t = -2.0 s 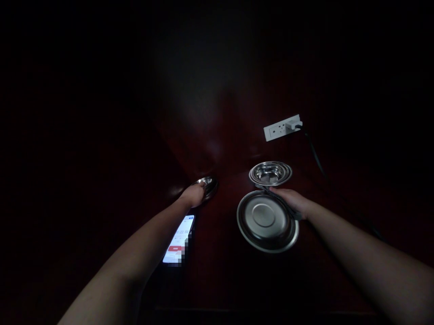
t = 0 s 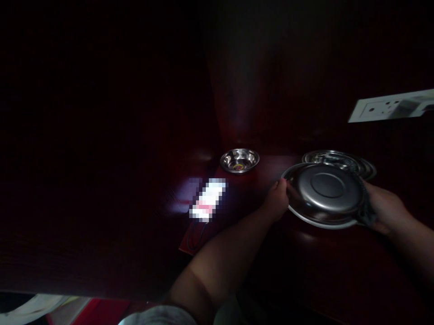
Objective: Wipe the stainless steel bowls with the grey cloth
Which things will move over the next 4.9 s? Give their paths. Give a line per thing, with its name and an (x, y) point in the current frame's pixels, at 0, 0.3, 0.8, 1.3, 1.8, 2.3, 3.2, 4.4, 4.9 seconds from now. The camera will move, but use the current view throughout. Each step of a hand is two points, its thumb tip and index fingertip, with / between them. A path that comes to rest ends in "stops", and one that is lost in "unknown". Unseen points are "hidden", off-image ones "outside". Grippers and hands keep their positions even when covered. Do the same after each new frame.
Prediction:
large stainless steel bowl: (325, 194) (328, 215) (325, 188) (316, 186) (320, 205) (325, 189) (320, 198) (327, 209) (326, 213)
grey cloth: (366, 208) (378, 219) (371, 201) (354, 200) (367, 213) (370, 200) (367, 212) (373, 215) hidden
left hand: (282, 179)/(292, 185) (290, 184)/(298, 193) (284, 176)/(301, 178) (294, 179)/(292, 176) (288, 179)/(294, 187) (291, 181)/(293, 182) (282, 178)/(290, 181) (288, 183)/(295, 188) (291, 182)/(299, 191)
right hand: (350, 182)/(346, 184) (339, 188)/(337, 191) (359, 173)/(350, 177) (353, 174)/(342, 179) (349, 181)/(339, 187) (372, 173)/(357, 179) (348, 178)/(339, 186) (350, 186)/(340, 191) unknown

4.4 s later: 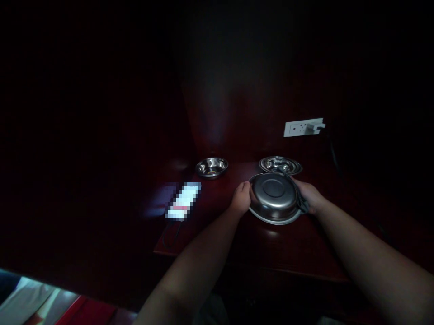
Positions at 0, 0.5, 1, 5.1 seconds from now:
left hand: (248, 182)/(254, 185) (250, 181)/(256, 187) (252, 180)/(256, 188) (263, 197)/(270, 191)

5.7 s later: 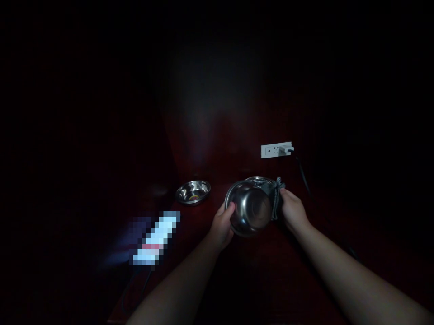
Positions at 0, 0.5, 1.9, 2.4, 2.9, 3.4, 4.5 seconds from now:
large stainless steel bowl: (251, 208) (248, 212) (256, 233) (249, 217) (251, 219) (245, 209) (240, 197)
grey cloth: (275, 197) (264, 197) (244, 209) (236, 200) (240, 203) (239, 200) (259, 201)
left hand: (236, 203)/(238, 198) (230, 201)/(238, 210) (237, 207)/(246, 204) (244, 215)/(241, 197) (233, 203)/(243, 196) (243, 209)/(239, 193) (264, 222)/(265, 204)
right hand: (278, 189)/(273, 191) (266, 195)/(258, 191) (253, 222)/(238, 218) (256, 208)/(247, 197) (261, 209)/(249, 200) (259, 202)/(257, 189) (265, 196)/(252, 193)

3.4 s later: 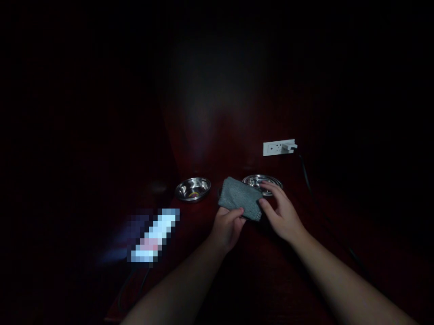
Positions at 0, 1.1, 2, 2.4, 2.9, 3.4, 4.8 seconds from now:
large stainless steel bowl: (247, 208) (242, 196) (241, 196) (241, 199) (240, 203) (243, 207) (254, 210)
grey cloth: (241, 199) (261, 200) (263, 195) (260, 193) (254, 196) (257, 199) (267, 199)
left hand: (245, 208)/(241, 191) (265, 221)/(267, 203) (241, 203)/(244, 193) (227, 198)/(236, 195) (216, 198)/(225, 192) (218, 200)/(227, 196) (236, 201)/(236, 201)
right hand: (261, 200)/(259, 187) (267, 195)/(254, 191) (270, 198)/(265, 184) (267, 200)/(266, 181) (265, 193)/(259, 184) (263, 199)/(257, 190) (268, 188)/(270, 196)

